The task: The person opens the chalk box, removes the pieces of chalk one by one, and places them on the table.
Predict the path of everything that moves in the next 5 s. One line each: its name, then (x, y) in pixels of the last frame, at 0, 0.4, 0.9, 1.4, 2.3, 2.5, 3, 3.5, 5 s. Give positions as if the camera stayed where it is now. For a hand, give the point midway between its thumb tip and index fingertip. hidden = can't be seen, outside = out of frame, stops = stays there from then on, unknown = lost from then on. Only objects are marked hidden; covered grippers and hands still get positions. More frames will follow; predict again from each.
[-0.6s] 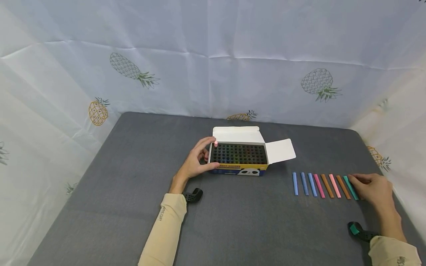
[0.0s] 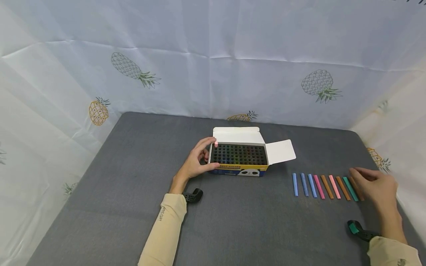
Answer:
right hand: (356, 173) (349, 160) (324, 148) (288, 140) (242, 143) (233, 144) (218, 146) (214, 146) (216, 141)

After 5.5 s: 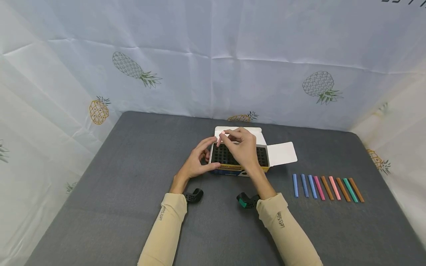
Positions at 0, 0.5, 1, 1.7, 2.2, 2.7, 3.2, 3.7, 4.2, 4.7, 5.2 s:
pink chalk stick: (220, 139) (236, 138) (261, 135) (299, 135) (320, 146) (347, 164) (369, 183) (370, 192) (364, 185) hidden hidden
right hand: (222, 135) (239, 133) (266, 131) (308, 129) (333, 141) (363, 159) (382, 179) (381, 186) (369, 180) stops

